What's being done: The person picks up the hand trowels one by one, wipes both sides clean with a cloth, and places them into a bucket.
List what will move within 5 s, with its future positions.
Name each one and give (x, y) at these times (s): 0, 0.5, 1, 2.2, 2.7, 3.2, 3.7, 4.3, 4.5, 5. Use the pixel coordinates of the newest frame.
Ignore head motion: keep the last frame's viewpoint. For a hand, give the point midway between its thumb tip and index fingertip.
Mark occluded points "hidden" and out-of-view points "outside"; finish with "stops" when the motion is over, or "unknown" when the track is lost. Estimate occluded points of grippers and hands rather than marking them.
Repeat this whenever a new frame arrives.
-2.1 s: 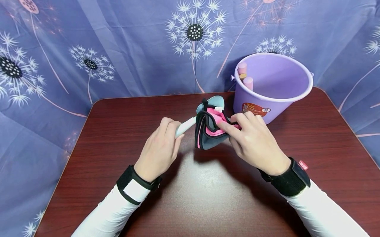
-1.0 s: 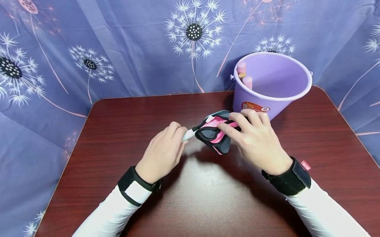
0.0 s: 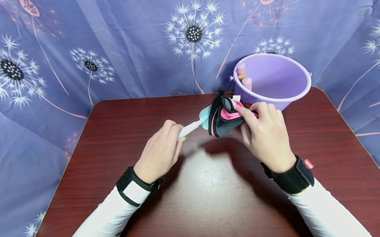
light blue trowel with white handle: (198, 123) (197, 121) (196, 120) (199, 125) (200, 130) (194, 134) (198, 125) (197, 123) (196, 121) (194, 118)
gray and pink cloth: (226, 116) (222, 115) (217, 121) (212, 137) (217, 136) (217, 130) (224, 119) (225, 113) (223, 113) (214, 122)
right hand: (244, 111) (239, 119) (229, 127) (227, 131) (228, 127) (232, 122) (239, 114) (243, 112) (241, 115) (230, 124)

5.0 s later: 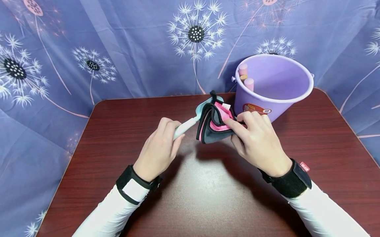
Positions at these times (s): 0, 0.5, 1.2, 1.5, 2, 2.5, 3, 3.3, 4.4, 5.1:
light blue trowel with white handle: (196, 118) (190, 115) (188, 118) (194, 123) (192, 132) (196, 126) (196, 124) (196, 123) (195, 128) (194, 129)
gray and pink cloth: (216, 122) (212, 133) (212, 136) (212, 136) (216, 130) (224, 122) (229, 114) (228, 113) (217, 128) (218, 129)
left hand: (184, 130) (180, 127) (180, 130) (182, 136) (187, 140) (188, 136) (186, 133) (186, 134) (188, 139) (188, 140)
right hand: (232, 125) (228, 128) (227, 130) (226, 130) (232, 123) (242, 116) (247, 113) (246, 114) (231, 123) (232, 124)

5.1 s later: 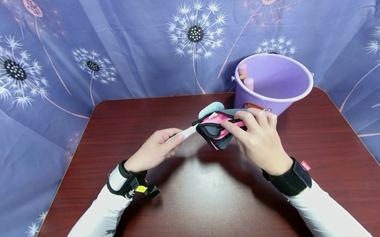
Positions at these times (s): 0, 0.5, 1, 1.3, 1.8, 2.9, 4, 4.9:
light blue trowel with white handle: (194, 128) (197, 126) (197, 124) (195, 123) (193, 120) (194, 121) (197, 132) (198, 129)
gray and pink cloth: (218, 129) (227, 121) (229, 116) (229, 114) (223, 118) (213, 132) (217, 130) (229, 118)
right hand: (232, 123) (241, 114) (244, 112) (245, 113) (239, 118) (224, 130) (226, 125) (242, 114)

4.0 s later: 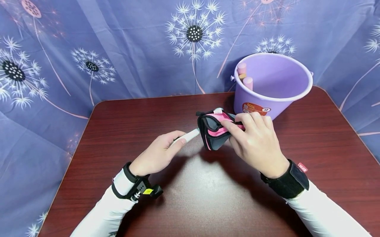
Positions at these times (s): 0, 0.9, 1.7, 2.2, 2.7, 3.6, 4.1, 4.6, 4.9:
light blue trowel with white handle: (196, 132) (198, 129) (197, 126) (197, 128) (194, 129) (193, 122) (195, 125) stops
gray and pink cloth: (217, 130) (228, 118) (224, 120) (219, 125) (214, 129) (220, 125) (228, 119) (228, 118) (224, 118)
left hand: (190, 141) (187, 139) (188, 138) (188, 139) (187, 141) (181, 137) (184, 138) (186, 139) (190, 138)
right hand: (226, 125) (242, 114) (237, 117) (232, 121) (222, 128) (227, 125) (239, 114) stops

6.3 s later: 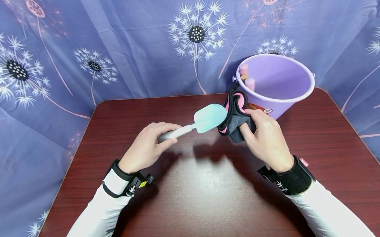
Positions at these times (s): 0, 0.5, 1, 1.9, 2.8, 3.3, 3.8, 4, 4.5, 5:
light blue trowel with white handle: (192, 126) (185, 121) (178, 117) (182, 94) (239, 67) (259, 72) (269, 87) (268, 92) hidden hidden
gray and pink cloth: (236, 117) (233, 115) (230, 113) (222, 127) (217, 137) (215, 141) (214, 147) stops
left hand: (182, 136) (173, 130) (166, 123) (169, 98) (221, 70) (250, 69) (262, 80) (264, 81) (267, 85) (266, 86)
right hand: (244, 115) (243, 116) (243, 117) (238, 130) (235, 139) (233, 143) (232, 148) stops

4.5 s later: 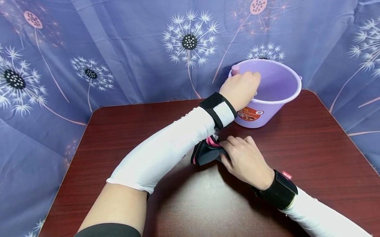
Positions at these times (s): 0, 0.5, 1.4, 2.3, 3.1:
gray and pink cloth: (207, 151) (207, 151) (208, 146) (211, 132) (205, 130)
left hand: (257, 88) (256, 89) (241, 81) (181, 97) (161, 128)
right hand: (224, 150) (225, 150) (225, 148) (229, 135) (220, 131)

